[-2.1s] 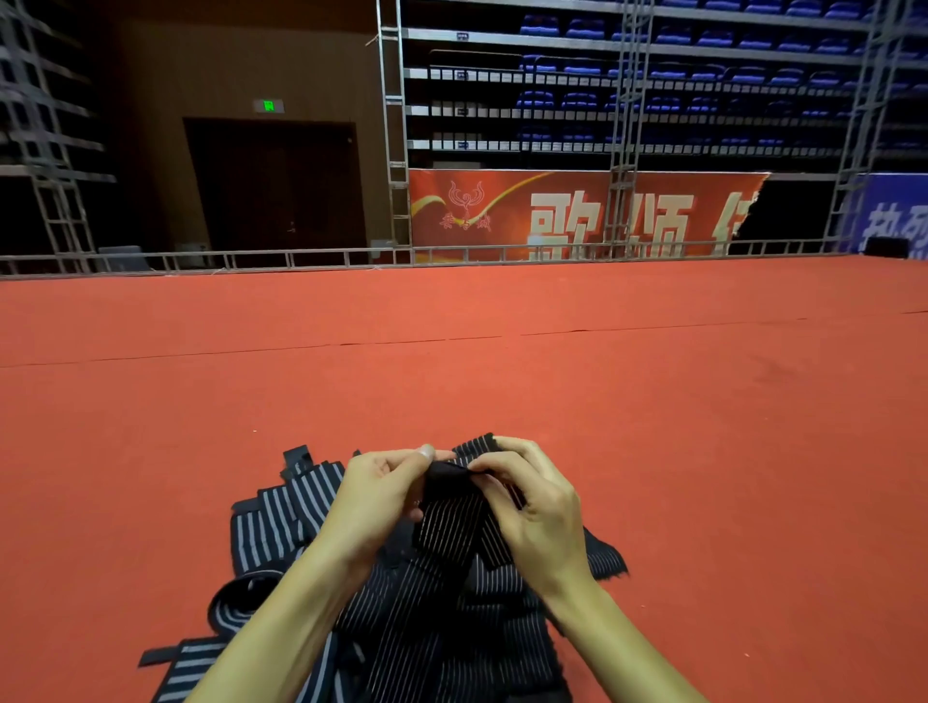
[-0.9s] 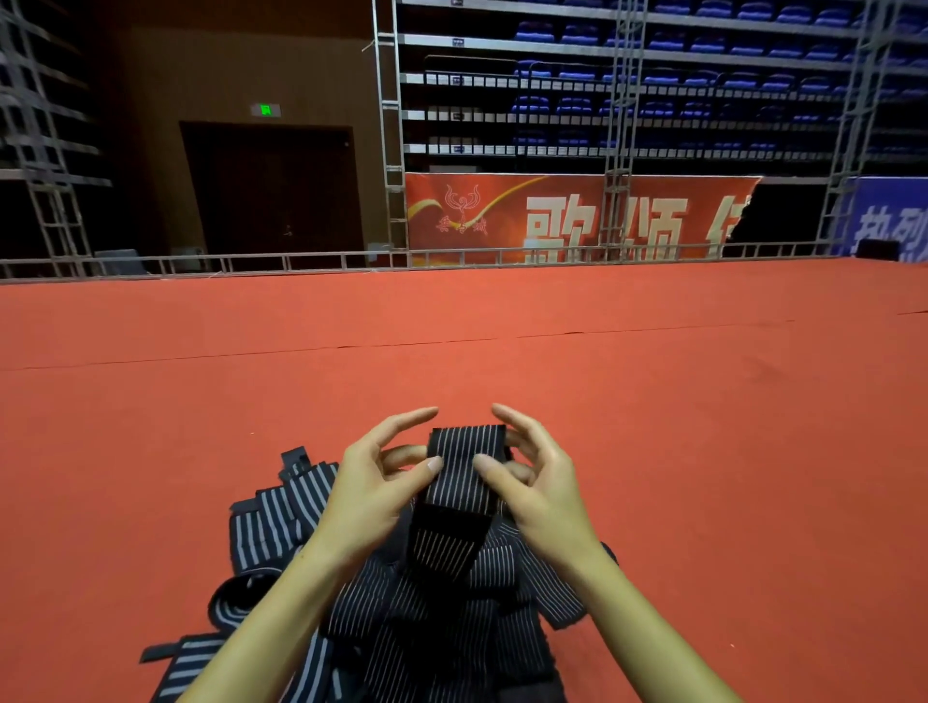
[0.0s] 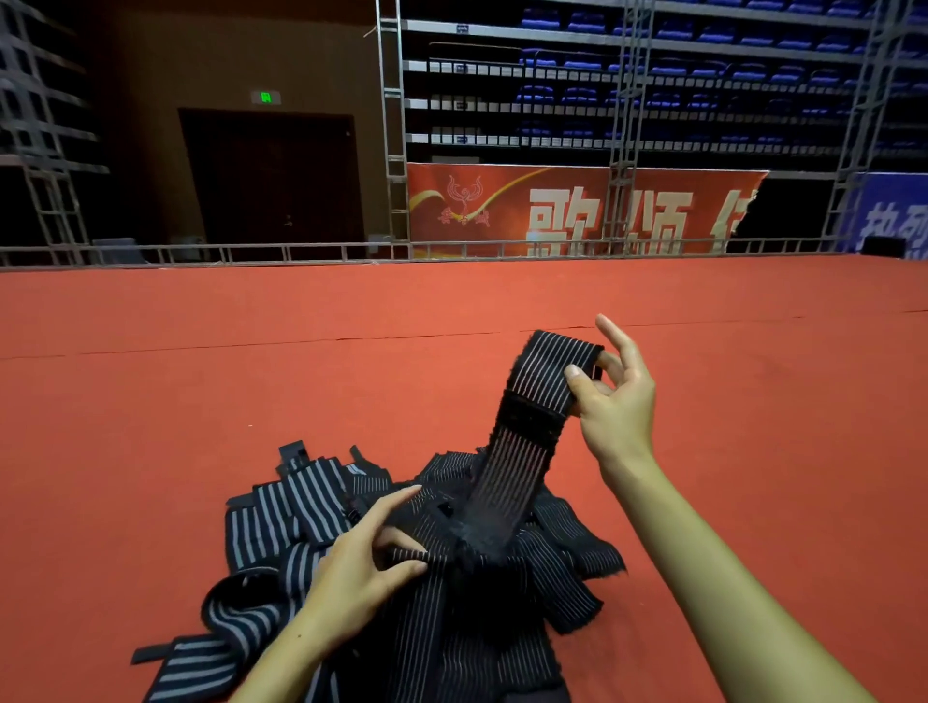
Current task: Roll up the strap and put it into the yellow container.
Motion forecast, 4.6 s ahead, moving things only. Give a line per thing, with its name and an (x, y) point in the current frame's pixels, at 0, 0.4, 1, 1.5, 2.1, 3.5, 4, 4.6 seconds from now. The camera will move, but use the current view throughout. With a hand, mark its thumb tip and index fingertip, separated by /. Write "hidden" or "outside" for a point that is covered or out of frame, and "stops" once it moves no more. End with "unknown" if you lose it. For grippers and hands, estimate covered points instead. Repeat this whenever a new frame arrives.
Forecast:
black pinstriped strap: (525, 428) (542, 430) (536, 514) (539, 519) (480, 533) (446, 529) (451, 541) (456, 537)
left hand: (427, 566)/(419, 482) (384, 530)/(373, 512) (435, 518)/(419, 477) (445, 518)/(437, 478) (423, 435)/(409, 416) (398, 428)/(392, 409) (406, 470)/(430, 454) (417, 449)/(413, 413)
right hand: (567, 367)/(593, 313) (564, 386)/(585, 330) (551, 459)/(571, 393) (559, 465)/(577, 402) (513, 457)/(531, 386) (471, 495)/(485, 402) (473, 448)/(477, 407) (481, 432)/(489, 388)

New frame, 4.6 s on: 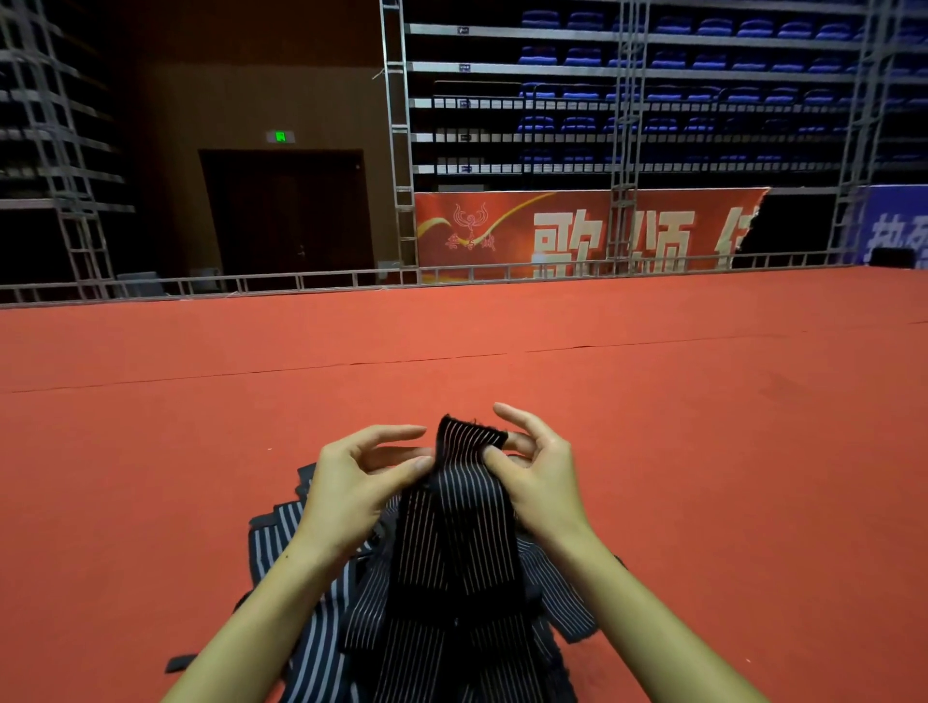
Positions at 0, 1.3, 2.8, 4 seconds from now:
black pinstriped strap: (464, 544) (465, 545) (425, 540) (454, 541)
left hand: (427, 464)/(423, 431) (431, 482)/(431, 466) (416, 441)/(405, 429) (355, 411)/(332, 400)
right hand: (485, 448)/(492, 407) (474, 442)/(493, 389) (444, 465)/(483, 424) (482, 431)/(504, 349)

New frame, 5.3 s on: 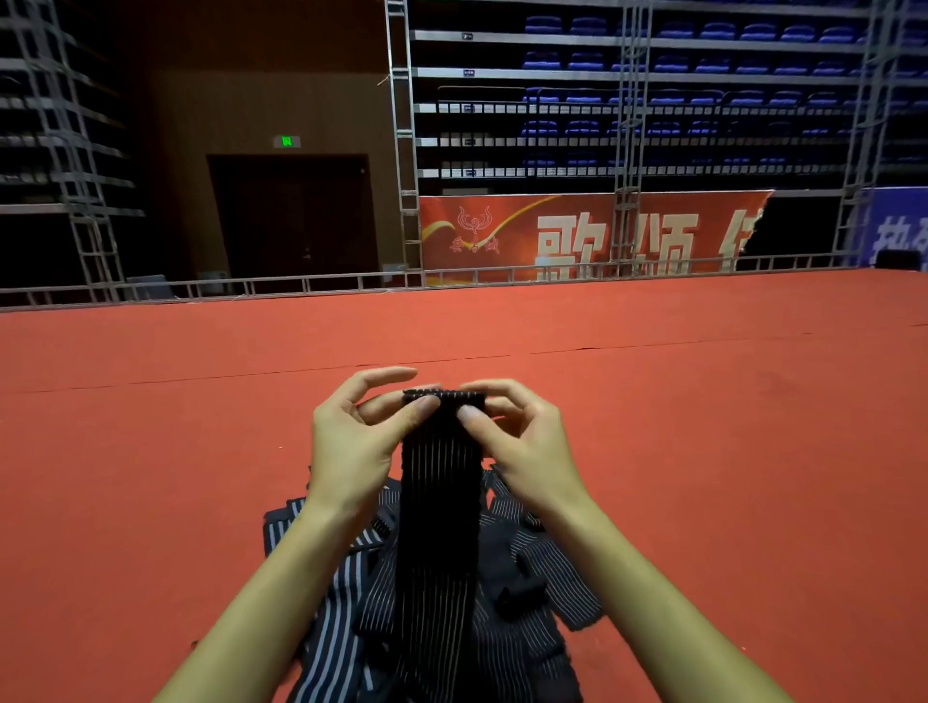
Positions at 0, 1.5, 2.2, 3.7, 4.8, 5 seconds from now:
black pinstriped strap: (439, 529) (469, 530) (461, 535) (447, 523) (448, 513) (446, 531)
left hand: (430, 404)/(413, 375) (423, 390)/(434, 395) (431, 423)/(432, 417) (437, 451)/(435, 418) (426, 444)/(433, 439) (434, 454)/(439, 435)
right hand: (460, 411)/(461, 395) (473, 409)/(469, 395) (478, 428)/(478, 409) (462, 437)/(463, 415) (476, 463)/(476, 425) (488, 484)/(475, 446)

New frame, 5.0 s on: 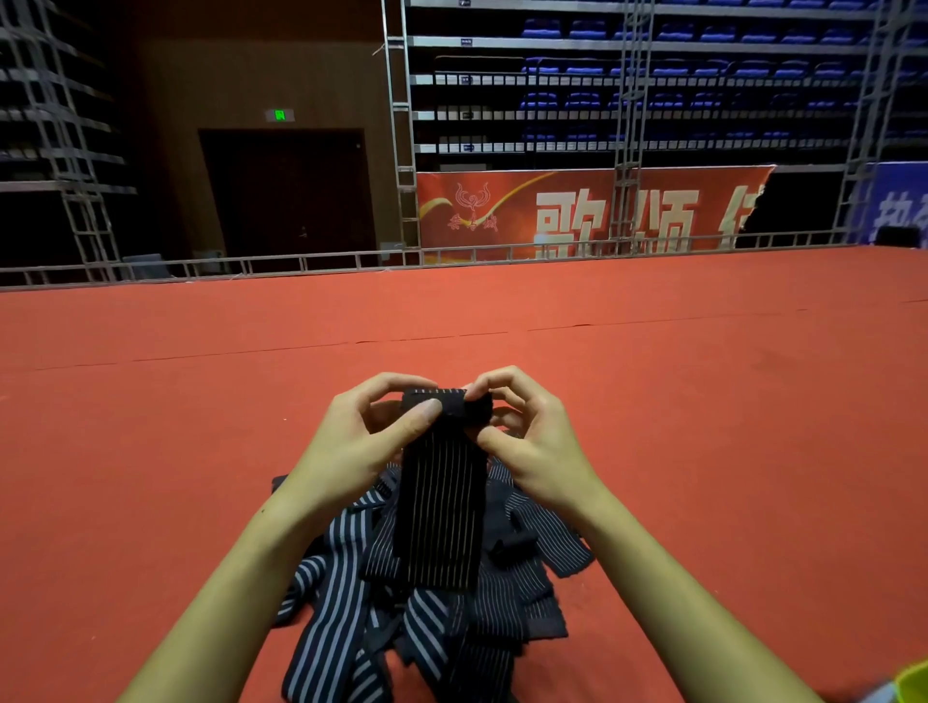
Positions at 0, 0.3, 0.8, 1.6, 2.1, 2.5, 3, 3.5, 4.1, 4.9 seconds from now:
black pinstriped strap: (442, 475) (445, 457) (451, 449) (447, 434) (449, 429) (438, 420) (435, 430) (699, 488) outside outside
left hand: (432, 407)/(436, 392) (432, 431)/(432, 392) (427, 392)/(433, 391) (429, 409)/(430, 394) (438, 424)/(437, 401) (428, 454)/(426, 404) (422, 431)/(419, 413) (662, 513)/(645, 464) outside outside
right hand: (481, 437)/(468, 400) (460, 412)/(467, 384) (467, 431)/(465, 393) (470, 428)/(473, 389) (479, 449)/(474, 401) (463, 417)/(473, 392) (455, 448)/(466, 397) (685, 498)/(702, 439) outside outside

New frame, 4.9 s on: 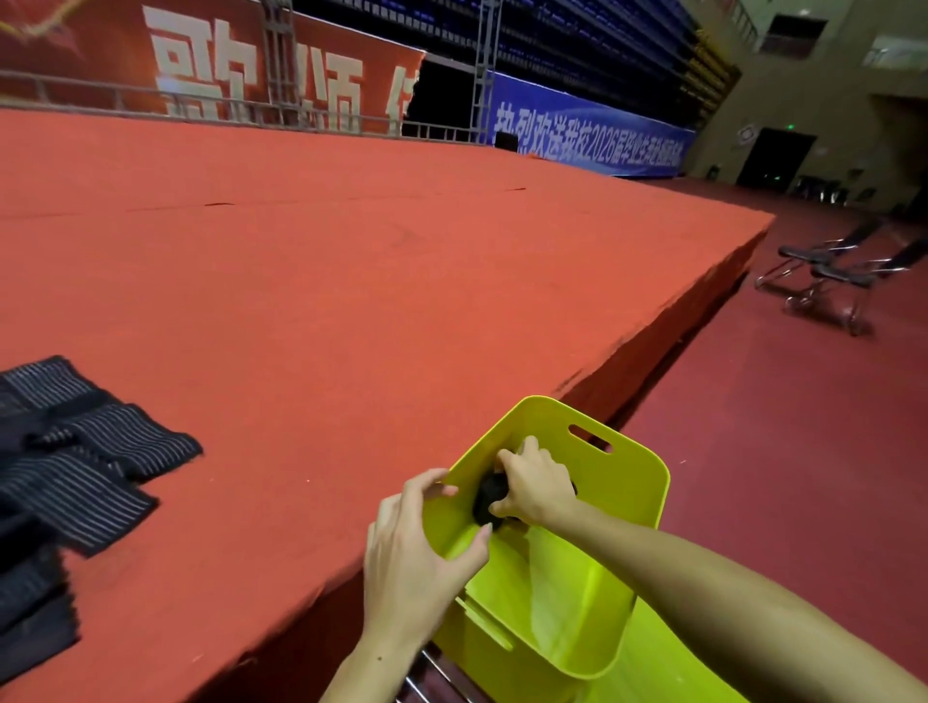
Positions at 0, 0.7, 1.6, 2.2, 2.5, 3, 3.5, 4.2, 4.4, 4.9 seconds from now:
black pinstriped strap: (492, 497) (473, 513) hidden hidden hidden hidden hidden hidden hidden hidden
left hand: (490, 533)/(452, 475) (477, 516)/(441, 464) outside outside outside outside outside unknown
right hand: (490, 508)/(504, 467) (482, 473)/(494, 450) outside outside outside outside outside outside outside outside

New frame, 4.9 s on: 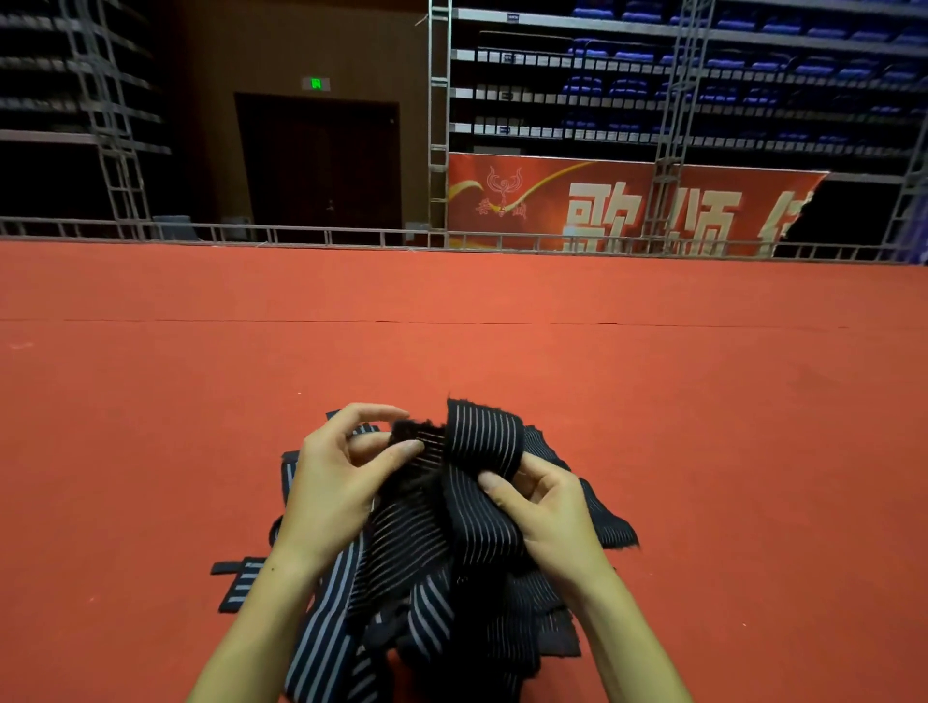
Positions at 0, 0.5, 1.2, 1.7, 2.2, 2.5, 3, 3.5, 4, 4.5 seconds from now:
black pinstriped strap: (464, 500) (472, 455) (459, 487) (459, 481) (459, 477) (451, 475) (459, 468) (486, 483) (464, 477) (471, 464)
left hand: (413, 448)/(407, 422) (431, 373)/(427, 355) (423, 362)/(414, 334) (463, 434)/(450, 342) (449, 374)/(434, 333) (433, 370)/(426, 330) (402, 366)/(390, 324) (377, 373)/(377, 333) (444, 398)/(448, 369) (408, 384)/(396, 332)
right hand: (487, 476)/(478, 456) (485, 411)/(479, 386) (463, 434)/(464, 411) (475, 401)/(475, 368) (484, 397)/(476, 376) (471, 404)/(483, 335) (487, 394)/(511, 328) (510, 377)/(529, 327) (487, 384)/(511, 338) (500, 383)/(534, 325)

